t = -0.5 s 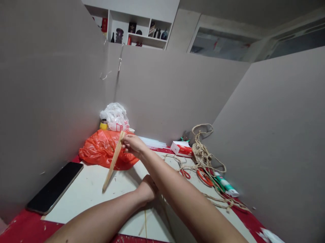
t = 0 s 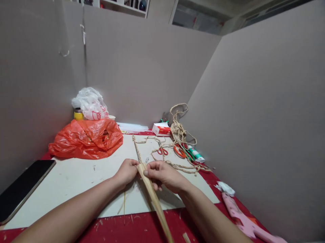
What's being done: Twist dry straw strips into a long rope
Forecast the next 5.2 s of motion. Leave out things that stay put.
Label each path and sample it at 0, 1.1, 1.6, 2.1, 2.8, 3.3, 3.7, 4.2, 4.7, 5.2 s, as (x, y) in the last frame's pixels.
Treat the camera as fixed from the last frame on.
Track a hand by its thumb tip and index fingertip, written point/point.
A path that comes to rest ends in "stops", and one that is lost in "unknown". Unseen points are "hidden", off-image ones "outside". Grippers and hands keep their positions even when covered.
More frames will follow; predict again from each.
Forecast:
wide dry corn husk: (155, 199) (157, 209) (150, 213) (142, 219) (143, 218) (164, 191) (148, 217) (161, 202) (71, 157) (71, 157)
thin straw strip: hidden hidden hidden hidden hidden hidden hidden hidden (130, 173) (150, 169)
left hand: (144, 168)/(143, 172) (146, 164)/(143, 169) (144, 162)/(142, 166) (145, 163)/(143, 167) (147, 163)/(145, 167) (144, 162)/(142, 166) (143, 162)/(142, 167) (144, 164)/(141, 168) (141, 160)/(142, 162) (145, 162)/(142, 167)
right hand: (142, 172)/(147, 177) (148, 171)/(150, 174) (149, 177)/(152, 178) (143, 180)/(145, 179) (146, 176)/(146, 180) (174, 146)/(177, 152) unknown

